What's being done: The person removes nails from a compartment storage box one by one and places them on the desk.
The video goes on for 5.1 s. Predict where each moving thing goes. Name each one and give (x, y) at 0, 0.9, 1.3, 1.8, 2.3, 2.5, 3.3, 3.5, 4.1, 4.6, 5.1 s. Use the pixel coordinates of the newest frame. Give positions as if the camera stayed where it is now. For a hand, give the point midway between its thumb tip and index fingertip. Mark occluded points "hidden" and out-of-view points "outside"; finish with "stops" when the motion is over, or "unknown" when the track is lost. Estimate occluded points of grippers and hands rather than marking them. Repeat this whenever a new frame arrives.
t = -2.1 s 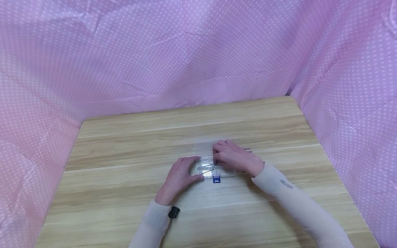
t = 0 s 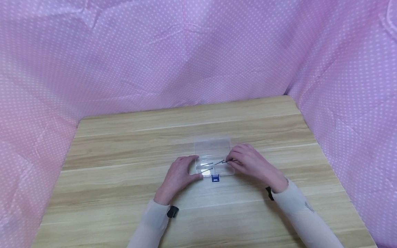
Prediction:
dark metal nail: (228, 161) (237, 165) (241, 166) (245, 169) (246, 171) (246, 171) (246, 172) (246, 172) (247, 172) (247, 172) hidden
right hand: (227, 164) (237, 167) (240, 169) (245, 172) (246, 173) (246, 173) (246, 172) (246, 173) (247, 170) (245, 162) (232, 162)

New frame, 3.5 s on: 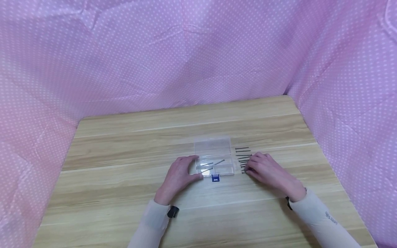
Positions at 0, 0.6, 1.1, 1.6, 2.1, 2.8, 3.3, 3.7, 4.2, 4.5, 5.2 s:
right hand: (246, 173) (247, 170) (245, 162) (233, 162) (224, 162) (220, 163) (220, 164) (220, 163) (221, 161) (221, 161) (226, 162)

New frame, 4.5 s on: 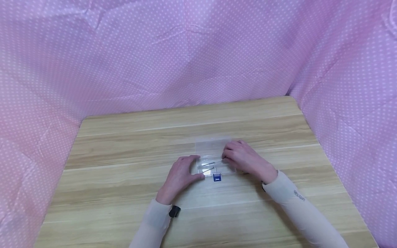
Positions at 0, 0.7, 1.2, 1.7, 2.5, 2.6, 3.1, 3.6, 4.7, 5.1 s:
dark metal nail: (221, 161) (223, 161) (227, 163) (231, 165) (238, 168) (239, 168) (244, 170) (248, 172) (251, 174) (251, 174)
right hand: (223, 161) (227, 162) (231, 164) (236, 166) (242, 169) (243, 170) (248, 171) (251, 173) (255, 175) (256, 175)

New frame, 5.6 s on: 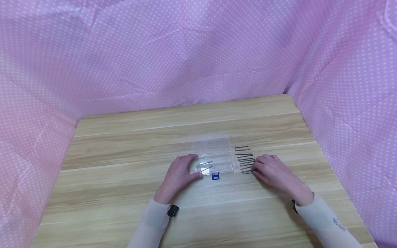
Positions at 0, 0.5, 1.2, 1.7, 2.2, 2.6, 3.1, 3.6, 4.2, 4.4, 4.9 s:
right hand: (254, 173) (254, 173) (248, 165) (231, 166) (216, 163) (208, 163) (204, 163) (203, 165) (204, 164) stops

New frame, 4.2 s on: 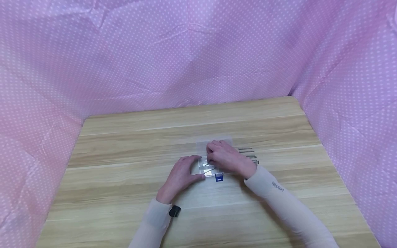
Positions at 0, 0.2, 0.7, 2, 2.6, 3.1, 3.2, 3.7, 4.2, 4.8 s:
dark metal nail: (209, 164) (209, 164) (210, 163) (216, 161) (220, 158) (226, 156) (228, 156) (234, 158) (240, 160) (246, 165)
right hand: (207, 165) (208, 165) (210, 164) (220, 160) (224, 158) (230, 157) (231, 157) (238, 159) (244, 162) (250, 166)

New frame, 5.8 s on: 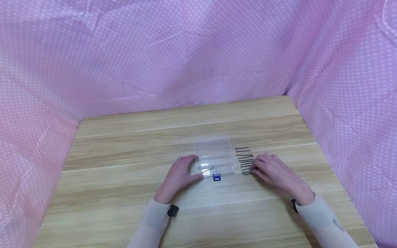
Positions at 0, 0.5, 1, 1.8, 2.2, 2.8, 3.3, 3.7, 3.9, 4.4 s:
right hand: (252, 173) (254, 177) (254, 179) (254, 178) (253, 175) (245, 171) (230, 169) (218, 171) (214, 171) (207, 172)

